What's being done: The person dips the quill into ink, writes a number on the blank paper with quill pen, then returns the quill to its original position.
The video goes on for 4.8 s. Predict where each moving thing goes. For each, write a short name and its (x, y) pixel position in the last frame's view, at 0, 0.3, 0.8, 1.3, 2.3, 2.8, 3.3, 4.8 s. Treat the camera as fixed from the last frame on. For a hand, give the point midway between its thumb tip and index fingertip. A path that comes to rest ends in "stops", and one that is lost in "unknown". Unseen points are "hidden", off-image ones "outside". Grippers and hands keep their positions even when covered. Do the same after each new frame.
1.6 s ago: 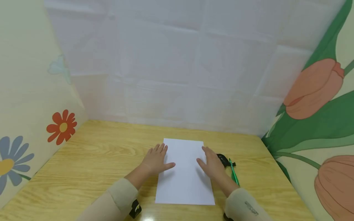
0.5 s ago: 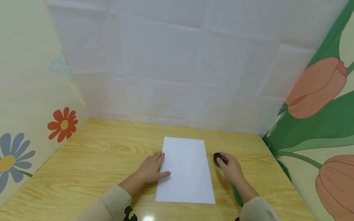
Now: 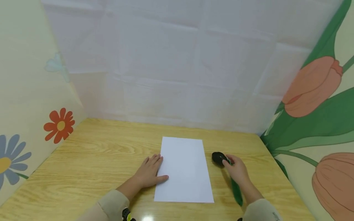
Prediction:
green feather quill pen: (235, 185) (235, 185) (235, 181) (235, 181) (234, 181) (235, 181) (232, 179) (224, 175)
right hand: (219, 158) (222, 160) (226, 162) (225, 163) (225, 164) (225, 164) (225, 161) (221, 157)

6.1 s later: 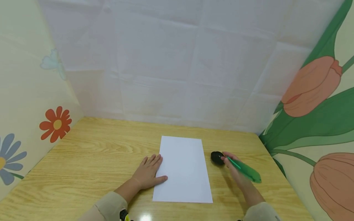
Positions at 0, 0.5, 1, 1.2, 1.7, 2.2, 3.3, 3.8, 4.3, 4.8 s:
green feather quill pen: (243, 169) (247, 169) (246, 169) (245, 169) (246, 170) (242, 166) (236, 162) (238, 164) (225, 159) (218, 155)
right hand: (218, 155) (218, 156) (217, 157) (217, 158) (216, 157) (216, 158) (214, 160) (212, 156) (199, 153) (192, 150)

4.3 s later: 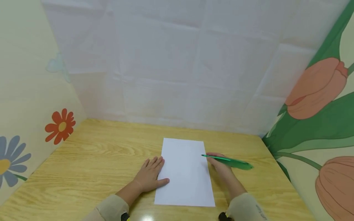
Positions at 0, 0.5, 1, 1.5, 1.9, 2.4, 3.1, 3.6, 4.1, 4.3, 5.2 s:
green feather quill pen: (228, 161) (220, 158) (213, 153) (211, 151) (211, 149) (210, 148) (208, 149) stops
right hand: (201, 155) (194, 153) (188, 151) (187, 149) (187, 148) (187, 147) (187, 149) stops

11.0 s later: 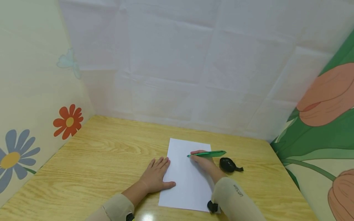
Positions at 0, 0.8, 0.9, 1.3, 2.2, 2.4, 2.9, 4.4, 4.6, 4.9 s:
green feather quill pen: (207, 154) (206, 155) (206, 155) (205, 156) (203, 158) (203, 158) (203, 159) (201, 164) stops
right hand: (184, 156) (183, 157) (182, 158) (182, 158) (180, 161) (179, 162) (179, 163) (177, 169) stops

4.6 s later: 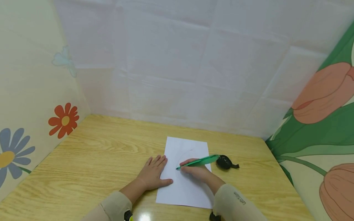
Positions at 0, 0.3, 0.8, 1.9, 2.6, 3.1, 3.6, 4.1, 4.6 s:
green feather quill pen: (198, 162) (198, 163) (199, 164) (200, 168) (202, 172) (204, 174) (207, 175) (209, 175) (212, 176)
right hand: (174, 168) (174, 169) (174, 171) (175, 176) (176, 179) (178, 181) (180, 182) (183, 183) (186, 183)

